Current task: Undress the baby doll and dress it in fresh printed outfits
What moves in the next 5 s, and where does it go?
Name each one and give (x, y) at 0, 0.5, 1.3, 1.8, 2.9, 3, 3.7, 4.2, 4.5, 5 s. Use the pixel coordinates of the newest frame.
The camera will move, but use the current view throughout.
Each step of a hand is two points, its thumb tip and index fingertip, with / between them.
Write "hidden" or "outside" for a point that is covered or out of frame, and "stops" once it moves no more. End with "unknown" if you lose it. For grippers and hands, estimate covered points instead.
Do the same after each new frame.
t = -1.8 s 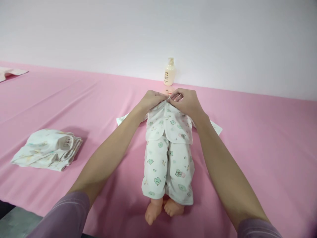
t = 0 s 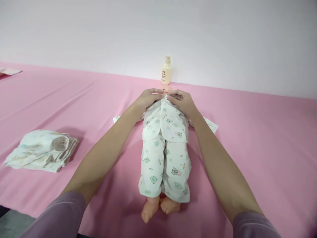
left hand: (166, 96)/(164, 93) (166, 97)/(164, 93) (168, 99)/(164, 96) (160, 103)/(153, 104) (157, 138)/(150, 133) (154, 133)/(150, 133) (160, 112)/(158, 120) (161, 121)/(160, 123) (162, 124)/(162, 122) (162, 124)/(163, 123)
right hand: (166, 98)/(167, 95) (164, 98)/(168, 96) (164, 98)/(165, 95) (175, 101)/(178, 107) (167, 142)/(172, 139) (173, 137)/(173, 138) (164, 127)/(169, 125) (167, 124)/(168, 128) stops

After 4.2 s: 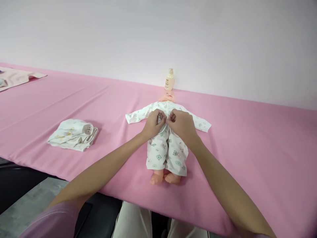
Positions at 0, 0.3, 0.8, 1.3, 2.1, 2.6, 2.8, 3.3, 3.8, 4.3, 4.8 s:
left hand: (165, 116)/(165, 118) (166, 119)/(166, 117) (167, 119)/(167, 118) (167, 118)/(167, 117) (168, 117)/(166, 119) (167, 117)/(165, 119) (169, 116)/(165, 118) (167, 116)/(164, 118) (166, 116)/(165, 118) (167, 117)/(165, 117) (164, 109)/(163, 109)
right hand: (170, 119)/(171, 121) (171, 119)/(172, 122) (172, 119)/(171, 122) (169, 118)/(170, 119) (166, 118)/(169, 117) (162, 118)/(168, 119) (165, 115)/(168, 119) (167, 115)/(169, 118) unknown

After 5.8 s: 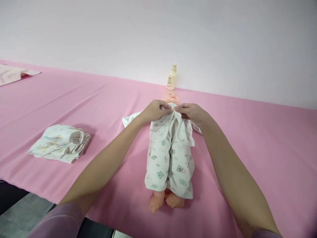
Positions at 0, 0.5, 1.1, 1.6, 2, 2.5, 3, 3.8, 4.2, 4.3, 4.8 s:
left hand: (174, 111)/(172, 111) (172, 114)/(172, 110) (175, 114)/(171, 111) (175, 112)/(171, 111) (175, 111)/(169, 109) (172, 103)/(171, 102) (173, 104)/(172, 104) (172, 103)/(173, 103) (171, 100)/(172, 102) stops
right hand: (172, 110)/(175, 110) (170, 113)/(172, 112) (174, 114)/(175, 114) (177, 112)/(178, 112) (186, 110)/(186, 109) (176, 103)/(175, 104) (176, 101)/(175, 101) (176, 102)/(177, 103) (175, 104)/(176, 104) stops

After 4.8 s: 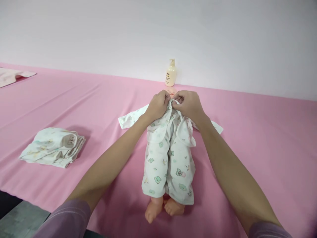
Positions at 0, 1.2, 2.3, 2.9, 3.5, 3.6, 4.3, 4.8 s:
white printed baby pants: (169, 163) (169, 163) (169, 163) (169, 163) (169, 163) (169, 163) (168, 159) (169, 171)
left hand: (167, 98)/(168, 99) (172, 101)/(170, 102) (171, 104)/(171, 105) (174, 103)/(166, 102) (140, 104)/(140, 104) (139, 107)/(140, 104) (158, 117)/(155, 106) (162, 118)/(154, 122)
right hand: (174, 104)/(173, 103) (174, 101)/(174, 103) (170, 106)/(178, 107) unknown

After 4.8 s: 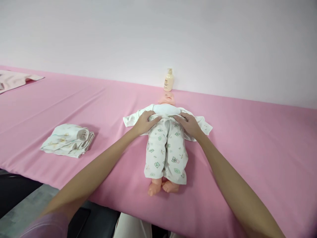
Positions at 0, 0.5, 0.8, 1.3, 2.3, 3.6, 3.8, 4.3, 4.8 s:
white printed baby pants: (166, 147) (166, 153) (166, 154) (166, 158) (167, 157) (168, 167) (167, 171) (171, 176) (172, 192)
baby doll: (166, 133) (166, 133) (166, 133) (166, 133) (166, 133) (167, 139) (166, 140) (168, 130) (169, 133)
left hand: (161, 116)/(154, 120) (156, 132)/(149, 134) (158, 145)/(152, 136) (157, 149)/(149, 145) (160, 160)/(152, 143) (153, 175)/(159, 161) (149, 209)/(157, 167) (160, 192)/(159, 174) (153, 217)/(158, 198)
right hand: (174, 116)/(180, 123) (177, 129)/(185, 136) (174, 142)/(180, 134) (174, 148)/(182, 144) (174, 154)/(184, 147) (179, 177)/(182, 171) (177, 210)/(171, 172) (184, 182)/(189, 185) (188, 207)/(188, 204)

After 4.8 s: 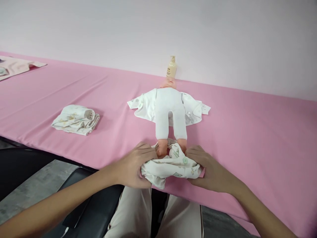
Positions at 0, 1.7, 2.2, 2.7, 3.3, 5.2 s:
white printed baby pants: (171, 166) (193, 102) (195, 107) (190, 110) (189, 107) (214, 45)
baby doll: (170, 110) hidden hidden hidden hidden (176, 147)
left hand: (154, 179)/(159, 165) (201, 41)/(188, 70) (194, 53)/(180, 70) (190, 70)/(175, 77) (208, 54)/(192, 72) (214, 1)/outside

